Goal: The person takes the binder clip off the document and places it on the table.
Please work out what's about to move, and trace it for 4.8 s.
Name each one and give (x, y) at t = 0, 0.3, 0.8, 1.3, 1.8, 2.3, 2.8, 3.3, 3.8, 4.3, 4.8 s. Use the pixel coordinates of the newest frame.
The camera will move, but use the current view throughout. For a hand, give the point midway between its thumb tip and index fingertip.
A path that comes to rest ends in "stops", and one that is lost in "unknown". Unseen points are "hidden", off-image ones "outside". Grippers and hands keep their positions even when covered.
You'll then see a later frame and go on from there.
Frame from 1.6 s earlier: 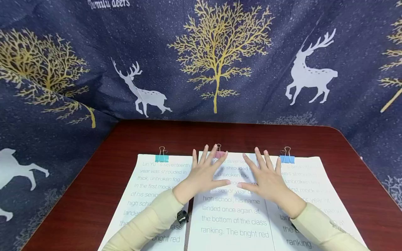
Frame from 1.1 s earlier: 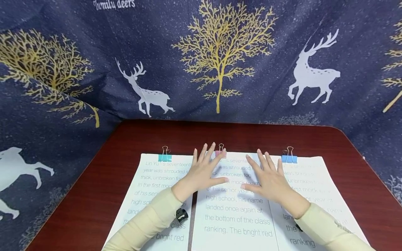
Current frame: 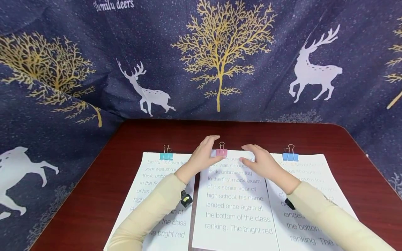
left hand: (221, 146) (221, 143) (221, 141) (218, 144) (217, 152) (215, 155) (213, 156) (214, 156) (212, 154) (211, 150) (209, 148)
right hand: (241, 153) (237, 151) (230, 145) (225, 144) (223, 143) (222, 146) (222, 148) (219, 145) stops

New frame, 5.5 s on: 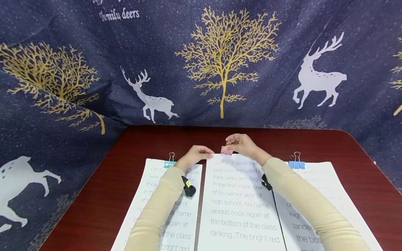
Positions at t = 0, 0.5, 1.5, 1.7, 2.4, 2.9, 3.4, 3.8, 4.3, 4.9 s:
left hand: (213, 155) (212, 155) (212, 155) (212, 154) (201, 139) (181, 135) (174, 145) (177, 152) stops
right hand: (226, 144) (231, 143) (233, 144) (233, 146) (233, 137) (221, 140) (215, 149) (212, 160) (210, 163) (203, 165)

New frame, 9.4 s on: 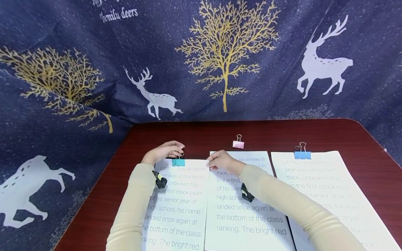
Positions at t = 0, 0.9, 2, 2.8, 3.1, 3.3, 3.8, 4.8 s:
teal binder clip: (178, 162) (178, 162) (176, 159) (175, 148) (178, 152) (180, 150) (184, 147) (186, 146)
left hand: (182, 148) (182, 152) (178, 150) (177, 138) (179, 142) (181, 141) (184, 138) (203, 121)
right hand: (206, 165) (205, 165) (205, 164) (205, 162) (206, 157) (205, 156) (207, 155) (240, 137)

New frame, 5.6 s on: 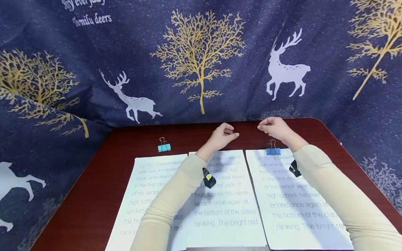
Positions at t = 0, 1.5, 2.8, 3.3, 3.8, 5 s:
left hand: (235, 132) (248, 150) stops
right hand: (258, 126) (268, 143) (266, 142) (266, 142) (267, 144) (268, 136)

